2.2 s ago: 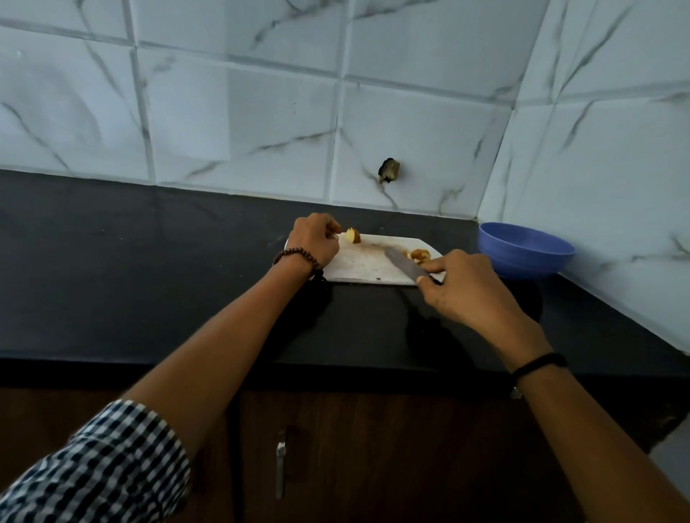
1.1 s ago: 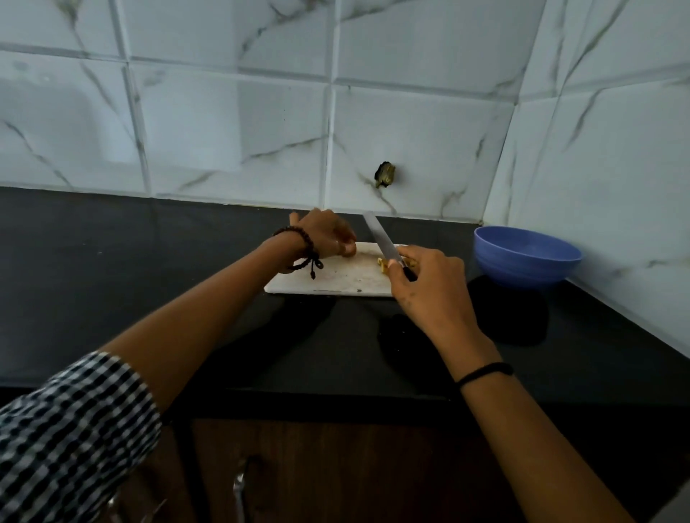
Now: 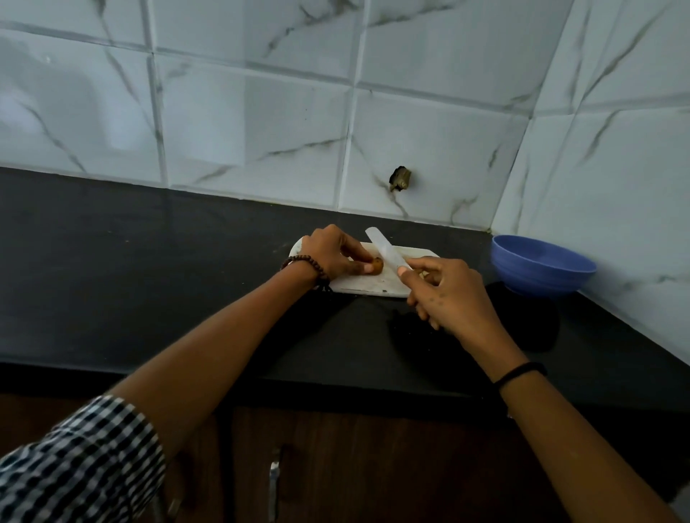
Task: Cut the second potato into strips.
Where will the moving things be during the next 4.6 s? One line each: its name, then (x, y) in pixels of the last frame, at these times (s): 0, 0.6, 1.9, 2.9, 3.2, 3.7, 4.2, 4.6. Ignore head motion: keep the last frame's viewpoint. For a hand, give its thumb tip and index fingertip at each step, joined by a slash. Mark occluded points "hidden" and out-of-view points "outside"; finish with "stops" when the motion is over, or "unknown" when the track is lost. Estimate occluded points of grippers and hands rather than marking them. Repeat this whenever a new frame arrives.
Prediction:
kitchen knife with black handle: (398, 264) (392, 265) (393, 287) (386, 242) (377, 218) (378, 235) (379, 239) (383, 240)
potato chunk with brown skin: (375, 265) (374, 267) (373, 264) (357, 252) (361, 259) (365, 260) (368, 261) (366, 269)
small yellow potato wedge: hidden hidden hidden (372, 267) (369, 241) (359, 246) stops
left hand: (382, 266)/(374, 260) (379, 264)/(371, 257) (375, 264)/(374, 245) (355, 247)/(355, 253) (356, 248)/(357, 255) (360, 248)/(361, 252) (364, 254)/(365, 254) (361, 259)/(364, 261)
right hand: (403, 265)/(401, 254) (394, 266)/(389, 259) (395, 291)/(401, 284) (368, 270)/(384, 259) (367, 247)/(377, 236) (374, 254)/(380, 252) (373, 257)/(380, 255) (378, 257)/(383, 257)

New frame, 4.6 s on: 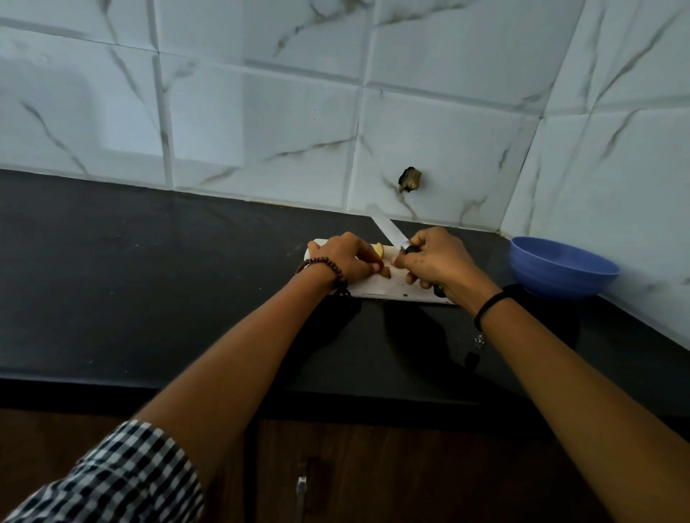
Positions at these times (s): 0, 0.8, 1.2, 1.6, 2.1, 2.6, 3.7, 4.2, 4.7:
kitchen knife with black handle: (403, 243) (397, 269) (386, 266) (391, 276) (434, 282) (404, 247) (420, 248) (419, 274) (413, 269)
potato chunk with brown skin: (384, 272) (386, 273) (384, 272) (383, 272) (386, 273) (389, 272) (402, 277) stops
left hand: (379, 262)/(382, 264) (381, 263)/(376, 266) (380, 263)/(376, 268) (384, 263)/(378, 267) (378, 259)/(381, 258) (384, 266)/(397, 262) (408, 276)/(398, 269) (403, 275)/(396, 274) (402, 266)/(394, 270)
right hand: (398, 260)/(402, 260) (399, 276)/(406, 271) (398, 283)/(397, 252) (401, 300)/(402, 281) (436, 291)/(430, 278) (381, 274)/(404, 260) (414, 262)/(420, 261) (421, 277)/(423, 284) (416, 274)/(424, 284)

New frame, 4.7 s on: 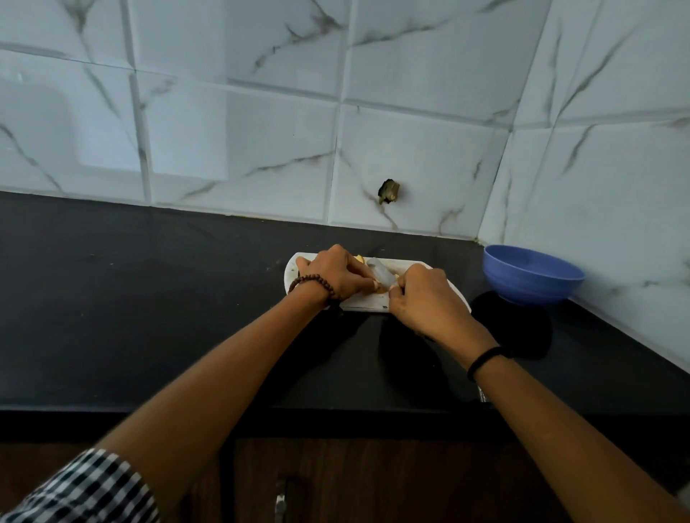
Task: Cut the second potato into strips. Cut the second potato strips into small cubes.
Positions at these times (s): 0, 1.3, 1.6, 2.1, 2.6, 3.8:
kitchen knife with black handle: (390, 280) (406, 303) (419, 290) (420, 298) (407, 268) (403, 275)
potato chunk with brown skin: (381, 288) (366, 277) (366, 277) hidden hidden hidden
small yellow potato wedge: (359, 259) (359, 259) (359, 259) (359, 259) (369, 264) (366, 279)
left hand: (380, 277)/(372, 281) (339, 254)/(345, 253) (335, 254)/(342, 254) (323, 253)/(335, 255) (371, 258)/(354, 259) (370, 279)/(371, 273)
right hand: (393, 285)/(401, 294) (407, 305)/(407, 299) (419, 298)/(419, 288) (419, 304)/(423, 292) (405, 271)/(408, 281) (403, 279)/(407, 291)

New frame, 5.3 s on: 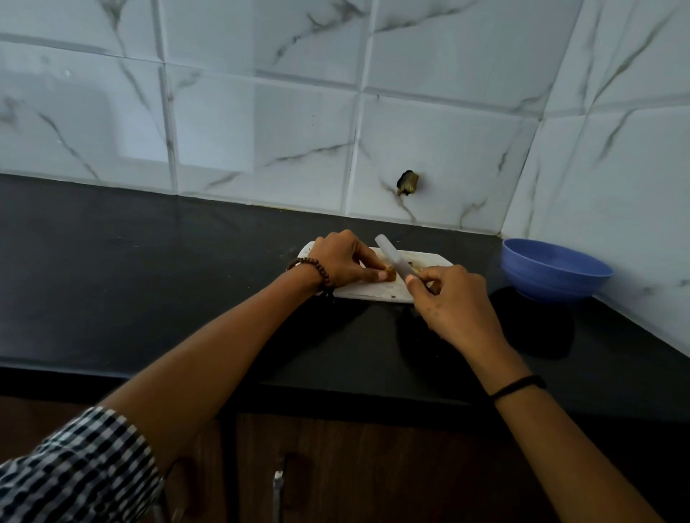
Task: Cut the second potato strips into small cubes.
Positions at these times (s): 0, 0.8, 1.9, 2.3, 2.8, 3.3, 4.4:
kitchen knife with black handle: (406, 271) (399, 267) (431, 271) (428, 272) (426, 252) (406, 250) (404, 268)
left hand: (394, 274)/(387, 270) (394, 268)/(384, 267) (395, 269)/(387, 253) (394, 268)/(390, 263) (391, 265)/(390, 265) (389, 268)/(388, 266) (387, 263)/(387, 257)
right hand: (410, 273)/(408, 275) (400, 270)/(407, 282) (436, 272)/(434, 277) (432, 276)/(431, 281) (412, 262)/(421, 262) (394, 264)/(403, 260) (407, 269)/(404, 287)

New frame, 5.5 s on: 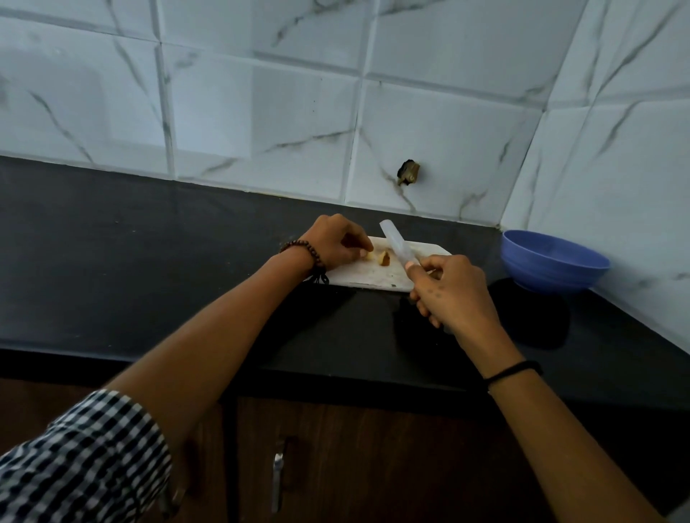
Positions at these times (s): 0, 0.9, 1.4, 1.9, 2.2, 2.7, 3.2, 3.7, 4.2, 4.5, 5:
kitchen knife with black handle: (408, 258) (392, 266) (387, 260) (390, 274) (410, 282) (382, 260) (378, 269) (414, 267) (420, 254) (422, 250) (399, 258)
left hand: (364, 252)/(370, 247) (371, 261)/(368, 256) (372, 262)/(369, 258) (371, 263)/(368, 257) (367, 261)/(364, 255) (364, 260)/(364, 256) (362, 259)/(361, 254) (365, 253)/(364, 256) (400, 252)/(390, 245) (397, 242)/(389, 241) (360, 215)/(360, 209)
right hand: (408, 259)/(407, 258) (394, 266)/(396, 281) (392, 260)/(393, 278) (392, 277)/(403, 287) (420, 279)/(431, 295) (386, 261)/(393, 277) (382, 274)/(392, 283) (416, 266)/(421, 285) (422, 256)/(420, 269) (425, 251)/(420, 258) (401, 260)/(397, 270)

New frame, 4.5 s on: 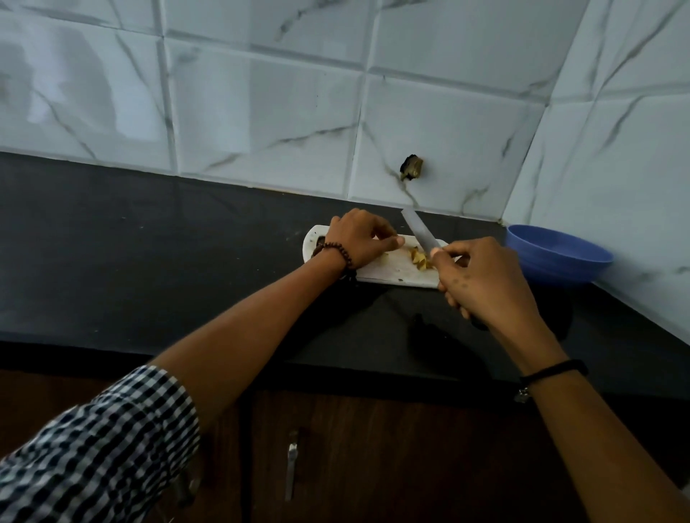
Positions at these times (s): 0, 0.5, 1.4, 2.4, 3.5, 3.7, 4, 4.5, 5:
kitchen knife with black handle: (430, 245) (407, 253) (413, 258) (402, 258) (432, 275) (416, 272) (425, 261) (402, 264) (400, 270)
left hand: (403, 237)/(395, 236) (366, 211)/(366, 205) (379, 254)/(383, 244) (381, 253)/(380, 251) (381, 254)/(386, 249) (380, 253)/(382, 246) (383, 256)/(381, 249) (380, 254)/(377, 252) (380, 251)/(378, 249)
right hand: (433, 245)/(428, 253) (409, 255)/(405, 265) (415, 259)/(415, 258) (404, 263)/(406, 273) (436, 277)/(437, 278) (422, 272)/(423, 279) (428, 265)/(432, 270) (408, 263)/(411, 284) (407, 269)/(411, 282)

